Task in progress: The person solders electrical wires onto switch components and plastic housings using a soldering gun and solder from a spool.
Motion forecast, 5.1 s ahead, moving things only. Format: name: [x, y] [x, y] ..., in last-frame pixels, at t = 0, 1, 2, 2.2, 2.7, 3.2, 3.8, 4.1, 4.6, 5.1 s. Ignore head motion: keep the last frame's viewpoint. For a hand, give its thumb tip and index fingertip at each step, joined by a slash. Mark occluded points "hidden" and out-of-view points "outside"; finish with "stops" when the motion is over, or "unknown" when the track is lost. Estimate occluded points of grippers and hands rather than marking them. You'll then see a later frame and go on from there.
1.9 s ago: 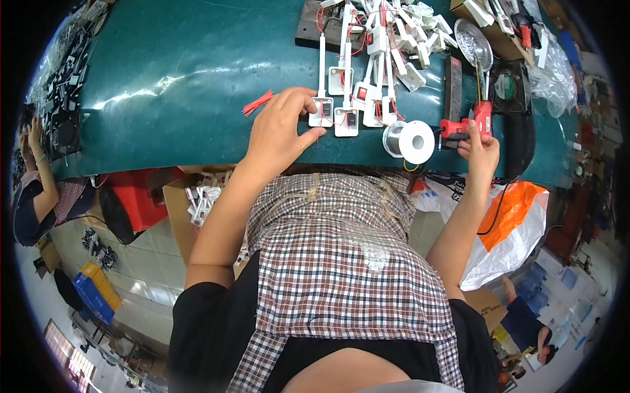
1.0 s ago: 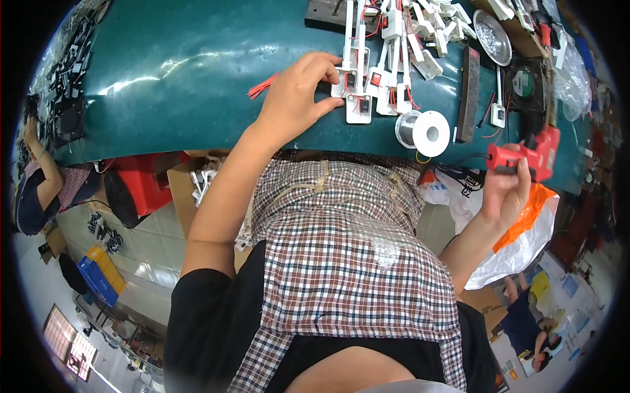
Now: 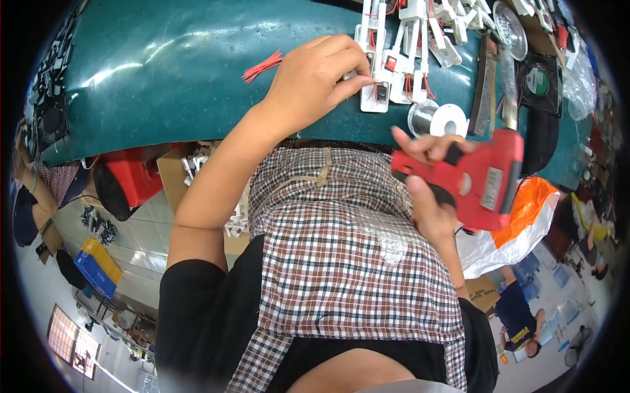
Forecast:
red soldering gun: [486, 179] [501, 184] [469, 176] [468, 175] [474, 178] [473, 176] [474, 178] [471, 175] [484, 180] [487, 182]
white switch housing with stem: [363, 51] [364, 68] [363, 73] [364, 72] [365, 70] [366, 69] [366, 69] [366, 69] [363, 70] [359, 71]
right hand: [407, 176]/[456, 137] [449, 189]/[466, 157] [428, 190]/[434, 176] [430, 184]/[436, 176] [435, 188]/[443, 179] [433, 186]/[440, 178] [433, 190]/[440, 181] [431, 187]/[438, 178] [440, 186]/[447, 184] [445, 187]/[448, 183]

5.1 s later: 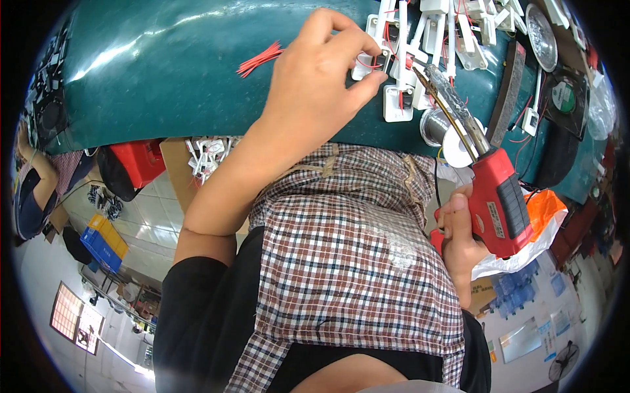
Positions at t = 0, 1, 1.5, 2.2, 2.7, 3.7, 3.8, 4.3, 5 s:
red soldering gun: [497, 197] [490, 195] [479, 185] [476, 188] [476, 187] [509, 198] [512, 198] [518, 199] [519, 208]
white switch housing with stem: [371, 64] [376, 63] [376, 63] [376, 63] [376, 63] [376, 63] [375, 63] outside outside
short red wire: hidden [370, 67] [377, 69] [374, 74] [375, 72] [359, 83] [360, 83] outside hidden
left hand: [370, 69]/[367, 55] [353, 67]/[351, 61] [359, 68]/[361, 66] [357, 72]/[357, 68] [359, 71]/[359, 67] [360, 47]/[355, 40] [379, 29]/[356, 10] outside [389, 66]/[398, 54]
right hand: [452, 196]/[456, 192] [446, 197]/[451, 193] [437, 190]/[442, 185] [433, 193]/[441, 186] [433, 192]/[440, 186] [466, 192]/[464, 193] [469, 192]/[468, 192] [479, 188]/[476, 191] [483, 196]/[483, 189]

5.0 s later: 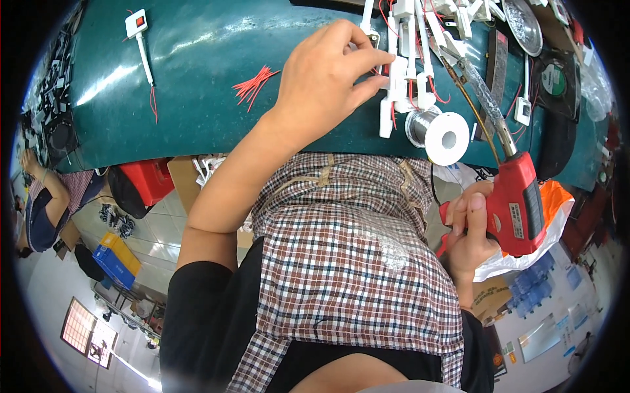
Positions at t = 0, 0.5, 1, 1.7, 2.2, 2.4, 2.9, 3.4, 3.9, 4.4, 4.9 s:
red soldering gun: [515, 199] [512, 195] [494, 182] [474, 162] [474, 159] [475, 159] [481, 162] [493, 172] stops
white switch housing with stem: [367, 41] [367, 41] [361, 42] [359, 46] [364, 45] [364, 43] [367, 45] [355, 48] stops
left hand: [371, 74]/[377, 61] [362, 70]/[364, 62] [363, 54]/[359, 47] [353, 57]/[352, 48] [357, 55]/[354, 46] [364, 53]/[358, 47] [358, 54]/[353, 48] [279, 57]/[270, 50] [272, 72]/[258, 68] [274, 78]/[262, 72] [271, 87]/[259, 83]
right hand: [475, 192]/[476, 185] [470, 189]/[473, 179] [451, 183]/[457, 170] [432, 171]/[438, 163] [431, 169]/[437, 163] [432, 170]/[438, 165] [438, 170]/[445, 160] [451, 174]/[449, 177] [446, 175]/[447, 176] stops

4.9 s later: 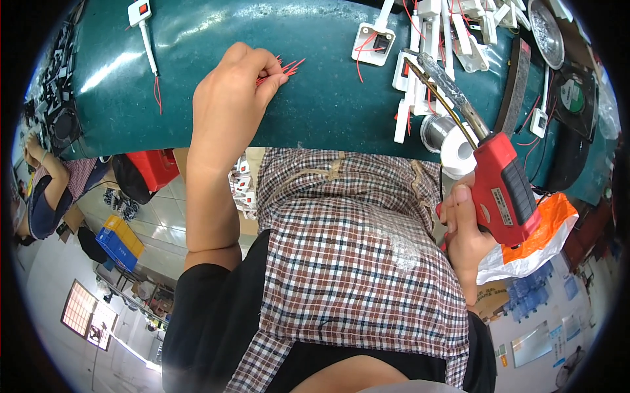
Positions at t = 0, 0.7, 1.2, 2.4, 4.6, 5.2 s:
red soldering gun: [502, 185] [502, 186] [495, 180] [486, 174] [533, 207] [536, 215]
white switch housing with stem: [373, 44] [373, 44] [373, 44] [373, 44] outside [152, 10]
short red wire: hidden [301, 56] [370, 54] hidden outside outside
left hand: [284, 79]/[271, 74] [297, 59]/[286, 60] [369, 59]/[364, 52] unknown
right hand: [458, 183]/[459, 183] [456, 184]/[459, 184] [449, 182]/[457, 171] [442, 179]/[449, 173] [494, 196]/[491, 188] [502, 200]/[496, 195]

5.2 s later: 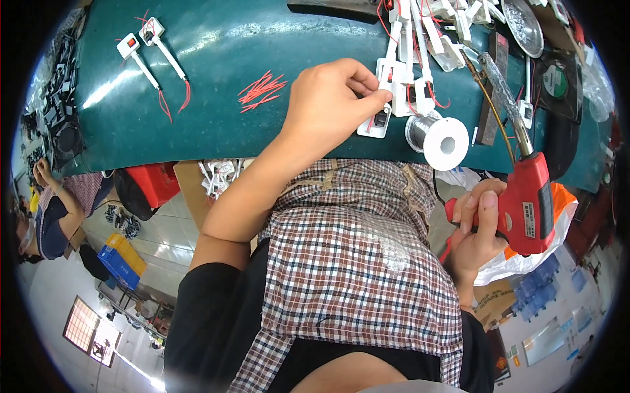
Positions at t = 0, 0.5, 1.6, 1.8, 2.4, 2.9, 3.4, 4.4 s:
red soldering gun: [527, 200] [527, 201] [518, 193] [518, 195] [513, 193] [510, 194] [507, 195] [477, 192]
white switch housing with stem: [375, 120] [353, 79] [355, 85] [357, 85] [354, 93] stops
left hand: [384, 97]/[367, 88] [346, 54]/[331, 50] [350, 84]/[349, 77] [352, 71]/[351, 71] [363, 74]/[355, 71] [360, 87]/[363, 81] [361, 88]/[361, 80] [349, 94]/[347, 89]
right hand: [489, 190]/[483, 186] [486, 191]/[481, 188] [471, 190]/[476, 180] [473, 189]/[475, 182] [468, 189]/[466, 188] [463, 191]/[460, 193] [463, 192]/[459, 195] [437, 202]/[442, 195]

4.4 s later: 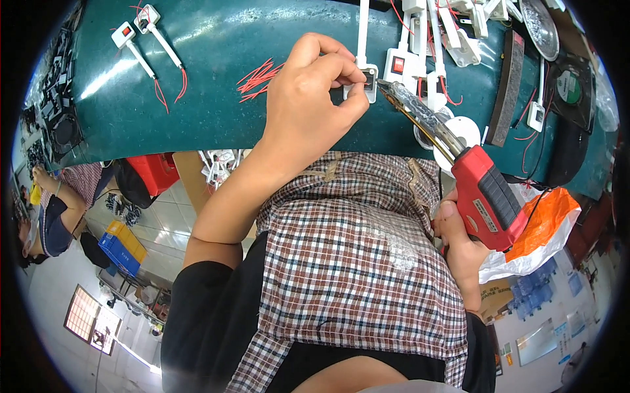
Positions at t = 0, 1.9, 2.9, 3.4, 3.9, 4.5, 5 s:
red soldering gun: [484, 195] [496, 197] [501, 201] [500, 203] [497, 203] [485, 201] [480, 195]
short red wire: hidden hidden hidden hidden [258, 79] [362, 93] [364, 92]
left hand: [357, 85]/[355, 79] [357, 88]/[358, 81] [269, 80]/[259, 70] [272, 70]/[260, 70] [267, 78]/[254, 75] [362, 89]/[363, 88] [359, 88]/[360, 89]
right hand: [443, 202]/[448, 195] [452, 202]/[456, 199] [458, 201]/[460, 202] [455, 204]/[457, 205] [452, 204]/[456, 205] [445, 205]/[451, 195] [442, 201]/[448, 195]

